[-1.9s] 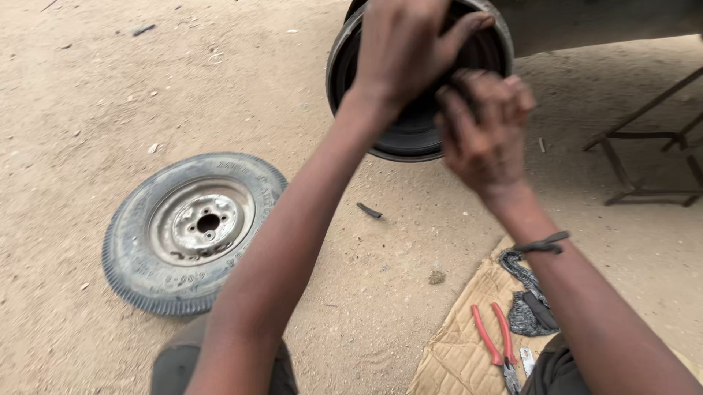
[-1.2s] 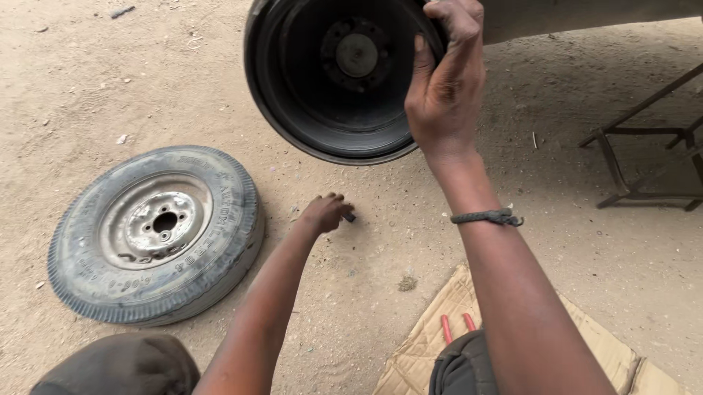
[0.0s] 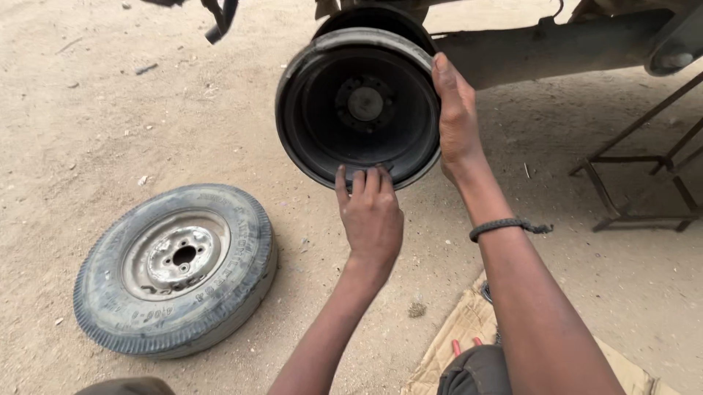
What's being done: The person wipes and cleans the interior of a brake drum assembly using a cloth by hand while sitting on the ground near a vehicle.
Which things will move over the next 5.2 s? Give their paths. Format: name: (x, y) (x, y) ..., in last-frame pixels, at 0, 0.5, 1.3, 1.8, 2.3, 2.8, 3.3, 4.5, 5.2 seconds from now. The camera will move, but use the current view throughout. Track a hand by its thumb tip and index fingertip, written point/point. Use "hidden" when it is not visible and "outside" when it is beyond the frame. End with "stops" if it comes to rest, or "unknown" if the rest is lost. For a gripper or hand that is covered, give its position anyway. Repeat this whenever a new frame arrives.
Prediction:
small dark cleaning cloth scrap: (370, 172) (366, 173) (429, 140) (425, 137) (427, 135) (429, 141) hidden hidden (398, 165)
left hand: (379, 194)/(383, 172) (364, 201)/(382, 157) (433, 184)/(424, 144) (431, 185)/(420, 144) (436, 174)/(430, 148) (430, 185)/(426, 148) (420, 185)/(419, 150) (393, 188)/(400, 174) (403, 193)/(400, 157)
right hand: (443, 54)/(413, 77) (444, 69)/(416, 62) (457, 64)/(426, 71) (450, 75)/(424, 94) (459, 75)/(416, 73) (464, 76)/(422, 71) (463, 77)/(419, 74) (452, 83)/(413, 82) (461, 80)/(416, 68)

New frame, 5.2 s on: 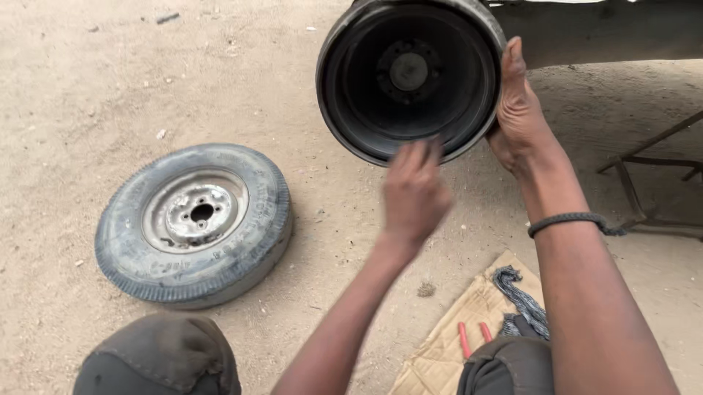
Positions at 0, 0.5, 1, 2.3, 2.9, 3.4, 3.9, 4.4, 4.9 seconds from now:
black metal brake drum: (410, 79) (410, 86) (402, 86) (407, 81) (400, 85) (397, 83) (396, 85) (403, 88) (406, 84)
small dark cleaning cloth scrap: (432, 145) (432, 151) (418, 164) (422, 148) (439, 140) (450, 126) (431, 142) (414, 158) (397, 173)
left hand: (433, 175)/(434, 137) (431, 185)/(439, 140) (417, 189)/(426, 154) (429, 193)/(418, 137) (477, 184)/(446, 129) (466, 189)/(447, 130) (477, 188)/(446, 125) (468, 190)/(456, 144) (410, 198)/(410, 168)
right hand: (524, 56)/(465, 43) (522, 64)/(466, 55) (519, 64)/(461, 50) (518, 57)/(465, 48) (511, 58)/(470, 43) (503, 54)/(467, 52) (500, 52)/(464, 60) (512, 54)/(462, 55) (513, 56)/(460, 55)

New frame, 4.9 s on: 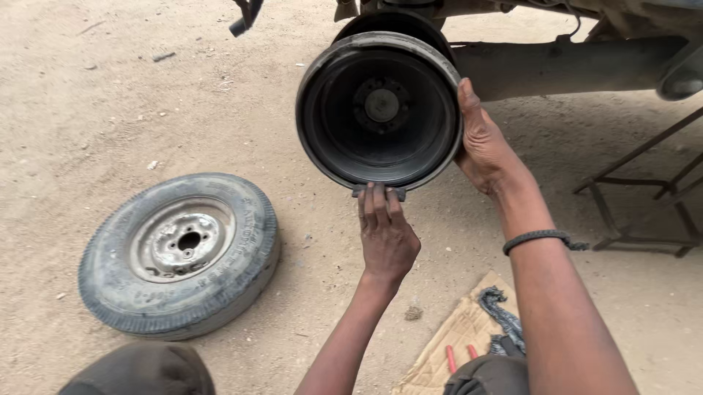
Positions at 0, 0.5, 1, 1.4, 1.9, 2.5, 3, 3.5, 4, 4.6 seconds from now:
small dark cleaning cloth scrap: (379, 192) (357, 179) (420, 153) (390, 170) (394, 170) (395, 169) (395, 169) (392, 165) (388, 162) hidden
left hand: (394, 216)/(391, 188) (354, 182)/(362, 171) (444, 187)/(421, 154) (446, 192)/(401, 166) (440, 172)/(404, 174) (394, 178)/(395, 189) (372, 175)/(375, 187) (349, 179)/(357, 192) (368, 184)/(393, 169) (351, 185)/(368, 178)
right hand: (470, 84)/(430, 82) (473, 94)/(430, 91) (475, 87)/(425, 95) (468, 92)/(428, 96) (460, 93)/(431, 101) (468, 94)/(445, 121) (461, 98)/(440, 121) (458, 104)/(445, 143) (463, 116)/(434, 124) (455, 132)/(430, 135)

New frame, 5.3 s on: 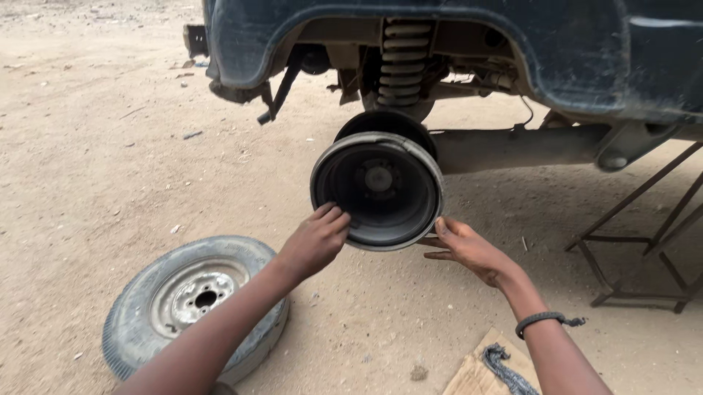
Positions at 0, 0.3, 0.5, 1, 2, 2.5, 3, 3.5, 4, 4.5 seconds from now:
small dark cleaning cloth scrap: hidden (410, 218) (374, 229) (393, 234) (402, 241) (375, 232) (389, 235) (386, 236) (387, 228) (397, 217)
left hand: (338, 234)/(341, 234) (402, 263)/(404, 223) (357, 252)/(377, 227) (378, 268)/(394, 232) (377, 247)/(395, 231) (373, 257)/(371, 237) (392, 247)/(394, 240) (389, 241)/(398, 235) (378, 232)/(393, 230) (401, 224)/(407, 218)
right hand: (435, 218)/(429, 215) (445, 197)/(410, 214) (449, 194)/(416, 211) (441, 203)/(409, 220) (444, 203)/(415, 220) (443, 203)/(415, 226) (442, 205)/(414, 223) (440, 205)/(420, 227) (442, 205)/(415, 224) (439, 202)/(414, 227)

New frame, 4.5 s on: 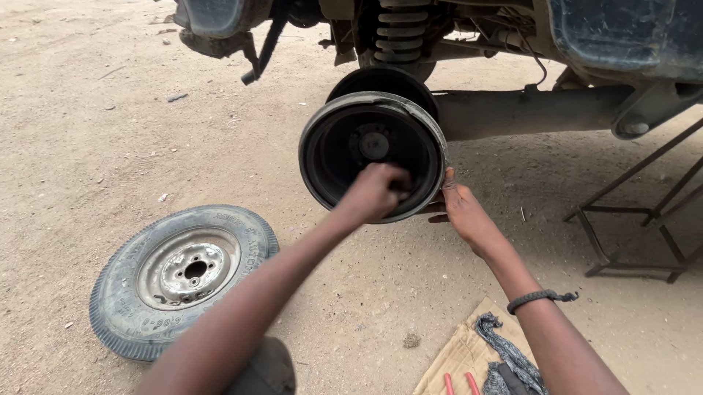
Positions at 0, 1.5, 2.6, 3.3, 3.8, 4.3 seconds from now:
small dark cleaning cloth scrap: (402, 187) (416, 178) hidden (399, 196) (411, 189) (404, 190)
left hand: (406, 193)/(412, 187) (406, 195)/(414, 191) (345, 215)/(344, 205) (380, 228)/(398, 192) (400, 228)/(407, 189) (398, 221)/(400, 185)
right hand: (448, 170)/(419, 196) (448, 175)/(412, 205) (441, 196)/(406, 203) (454, 174)/(434, 169) (447, 174)/(412, 169) (448, 174)/(412, 167)

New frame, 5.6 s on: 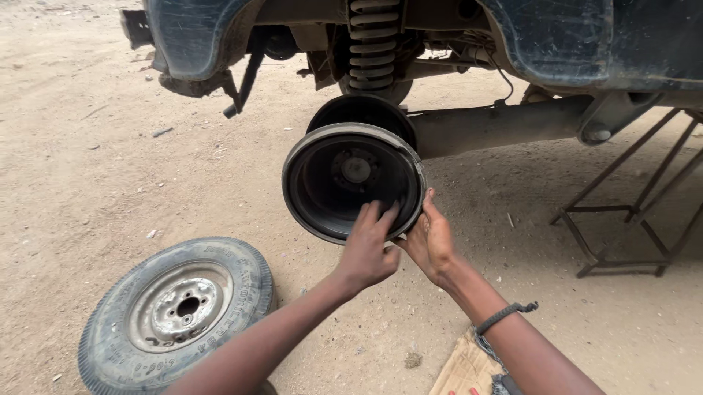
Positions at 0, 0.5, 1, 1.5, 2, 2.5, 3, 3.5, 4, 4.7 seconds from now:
left hand: (388, 244)/(389, 201) (377, 225)/(393, 204) (374, 225)/(392, 204) (373, 226)/(386, 213) (376, 222)/(389, 202) (379, 222)/(392, 200) (392, 226)/(394, 205) (385, 223)/(386, 208) (386, 228)/(379, 222) (372, 212)/(387, 206)
right hand: (435, 190)/(395, 187) (433, 185)/(395, 189) (427, 184)/(390, 190) (428, 185)/(389, 191) (424, 188)/(391, 191) (429, 187)/(397, 188) (426, 190)/(403, 191) (420, 187)/(393, 191) (422, 189)/(391, 210) (422, 194)/(383, 229)

